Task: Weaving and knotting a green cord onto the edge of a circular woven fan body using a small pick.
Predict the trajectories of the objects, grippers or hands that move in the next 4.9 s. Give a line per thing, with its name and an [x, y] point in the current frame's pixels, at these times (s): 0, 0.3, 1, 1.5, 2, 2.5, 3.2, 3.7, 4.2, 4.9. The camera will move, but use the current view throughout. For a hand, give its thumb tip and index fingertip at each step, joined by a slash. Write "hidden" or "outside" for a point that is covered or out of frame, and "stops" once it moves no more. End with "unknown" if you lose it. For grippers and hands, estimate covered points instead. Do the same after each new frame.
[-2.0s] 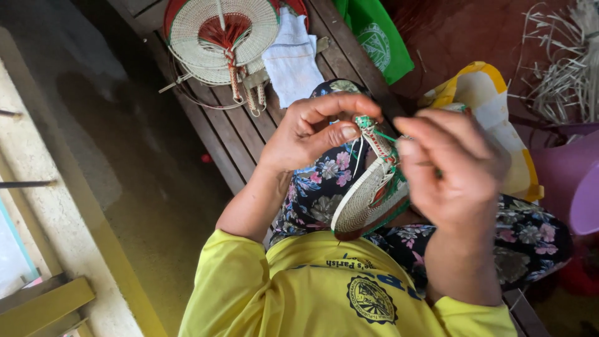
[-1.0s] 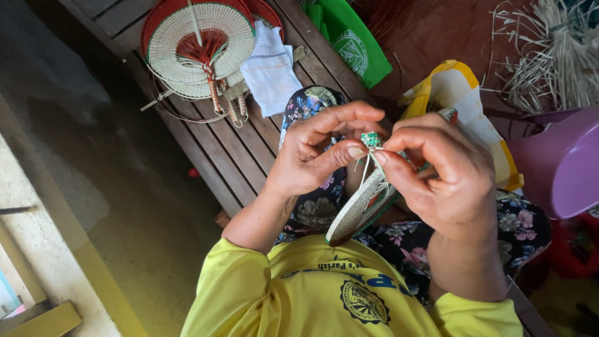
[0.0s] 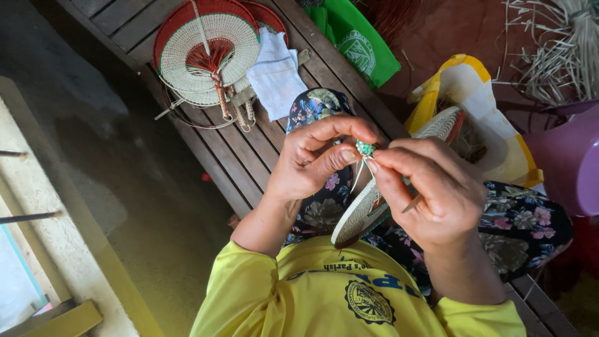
round woven fan with green and red trim: [373, 200] [375, 203] [375, 206] [378, 203] [399, 200] [410, 198] [407, 200] [399, 196] [392, 183] [368, 135]
small wooden pick: [412, 203] [416, 206] [416, 200] [418, 212] [431, 206] [428, 204] hidden hidden hidden hidden
left hand: [354, 152]/[370, 136] [361, 152]/[374, 133] [365, 154]/[379, 134] [368, 152]/[382, 129] [394, 140]/[405, 115] [419, 142]/[429, 115] [381, 166]/[397, 143] [372, 162]/[394, 146] [351, 162]/[363, 142] [289, 143]/[295, 131]
right hand: [379, 158]/[379, 154] [382, 160]/[383, 155] [393, 154]/[393, 152] [411, 151]/[391, 143] [422, 132]/[419, 134] [442, 135]/[449, 133] [442, 173]/[432, 168] [406, 203]/[410, 194] [366, 177]/[368, 177] [318, 154]/[318, 154]

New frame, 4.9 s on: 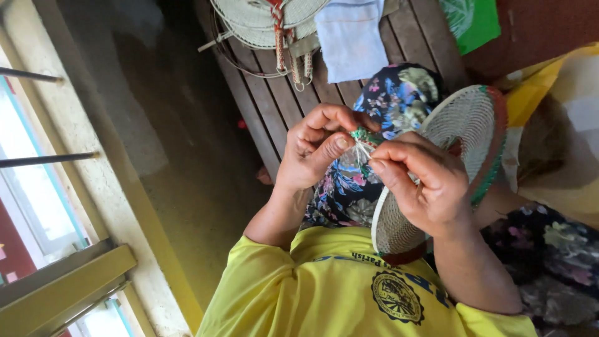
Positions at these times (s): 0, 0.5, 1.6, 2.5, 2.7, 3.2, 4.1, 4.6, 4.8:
round woven fan with green and red trim: [447, 150] [441, 130] [419, 134] [401, 131] [399, 124] [399, 132] [397, 132] [392, 124] [395, 119]
small wooden pick: hidden [394, 194] [392, 186] [347, 149] [339, 143] [338, 146] [339, 140] [340, 138] [344, 139]
left hand: [346, 141]/[354, 127] [333, 133]/[337, 118] [336, 161]/[333, 144] [312, 141]/[323, 141] [313, 142]/[322, 139] [310, 143]/[319, 144] [316, 138]/[322, 132] [310, 133]/[319, 130] [314, 134]/[322, 132]
right hand: [379, 160]/[377, 159] [360, 158]/[361, 150] [342, 158]/[342, 151] [375, 167]/[380, 150] [351, 151]/[349, 142] [345, 157]/[339, 148] [352, 154]/[344, 145] [353, 144]/[350, 143] [361, 142]/[361, 138]

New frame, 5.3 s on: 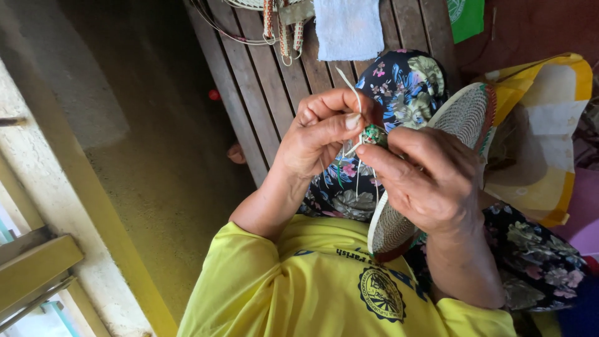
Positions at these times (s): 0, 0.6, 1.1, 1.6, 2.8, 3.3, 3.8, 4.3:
round woven fan with green and red trim: [454, 131] [457, 131] [465, 132] [465, 130] [437, 168] [445, 168] [437, 171] [415, 205]
small wooden pick: [387, 135] [395, 136] [403, 143] [392, 136] [385, 127] [391, 126] [384, 122] hidden
left hand: [360, 121]/[366, 118] [363, 127]/[369, 128] [369, 131]/[378, 126] [358, 123]/[364, 117] [353, 109]/[357, 102] [356, 107]/[360, 102] [365, 118]/[368, 114] [366, 120]/[371, 118]
right hand: [385, 149]/[363, 148] [398, 149]/[382, 150] [426, 160]/[423, 143] [394, 150]/[403, 147] [394, 144]/[400, 146] [396, 145]/[403, 149] [382, 137]/[394, 126] [378, 128]/[393, 132]

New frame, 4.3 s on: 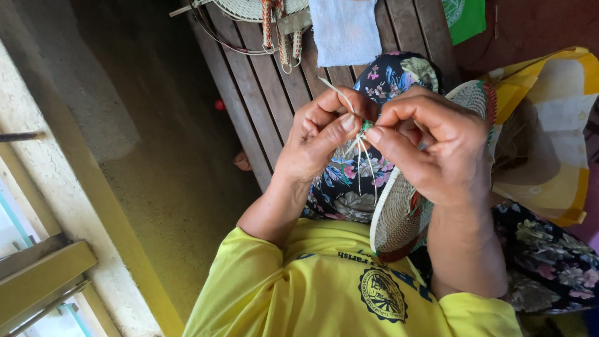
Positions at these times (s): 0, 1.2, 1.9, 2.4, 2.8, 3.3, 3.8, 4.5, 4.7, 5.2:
round woven fan with green and red trim: [407, 201] [451, 130] [459, 140] [468, 140] [464, 139] [447, 187] [447, 186] [449, 187] [447, 185] [416, 210]
small wooden pick: hidden [372, 141] [376, 150] [380, 148] [377, 145] [404, 137] [401, 159] [409, 151] [411, 148] [417, 142]
left hand: [355, 120]/[361, 118] [354, 121]/[364, 116] [364, 136]/[365, 127] [365, 136]/[365, 125] [361, 131]/[363, 121] [372, 140]/[368, 123] [369, 140]/[374, 123] [370, 140]/[379, 121] [369, 139]/[375, 119] [374, 133]/[379, 119]
right hand: [369, 128]/[383, 130] [387, 147]/[388, 135] [390, 156]/[390, 143] [395, 152]/[390, 138] [386, 149]/[389, 137] [410, 141]/[406, 124] [392, 145]/[386, 141] [406, 142]/[399, 140] [400, 139]/[400, 139] [427, 153]/[426, 132]

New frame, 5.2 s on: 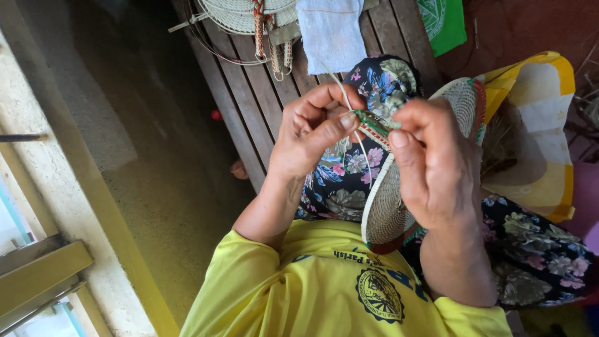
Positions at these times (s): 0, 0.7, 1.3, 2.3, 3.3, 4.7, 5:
round woven fan with green and red trim: [398, 192] [445, 121] [448, 123] [416, 183] [451, 141] [467, 142] [466, 142]
small wooden pick: [393, 125] [365, 131] [367, 132] [391, 142] [364, 126] [366, 119] [366, 119]
left hand: [354, 120]/[359, 109] [351, 120]/[360, 108] [354, 121]/[361, 109] [356, 133]/[368, 132] [352, 117]/[328, 119] [353, 108]/[338, 114] [352, 109]/[340, 114]
right hand: [402, 133]/[402, 117] [383, 135]/[371, 128] [378, 129]/[378, 124] [368, 147]/[387, 129] [357, 126]/[376, 127] [357, 118]/[381, 125] [357, 118]/[380, 125]

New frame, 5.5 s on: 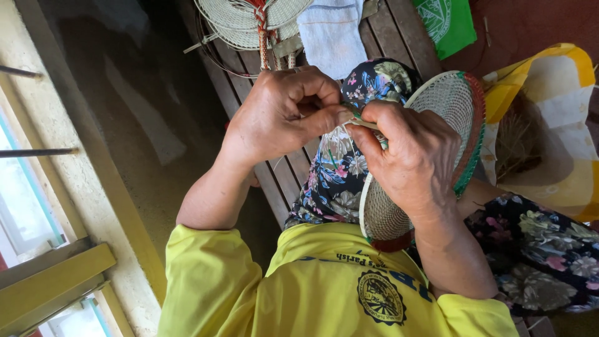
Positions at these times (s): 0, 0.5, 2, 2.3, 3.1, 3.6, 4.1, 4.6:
round woven fan with green and red trim: [454, 136] [456, 136] [459, 145] [461, 145] [470, 143] [421, 179] [409, 188] [432, 161]
small wooden pick: [365, 124] [364, 123] [374, 126] [367, 122] [381, 142] [384, 133] [390, 135] [371, 127]
left hand: [348, 113]/[328, 114] [335, 111]/[322, 115] [351, 116]/[339, 111] [343, 134]/[341, 104] [360, 141]/[366, 104] [359, 139]/[367, 109] [349, 125]/[359, 111] [351, 114]/[371, 105]
right hand: [346, 122]/[367, 122] [344, 122]/[367, 121] [349, 126]/[372, 123] [350, 126]/[370, 121] [377, 123]/[377, 128] [398, 134]/[403, 142] [388, 139]/[408, 129] [387, 137]/[384, 127]

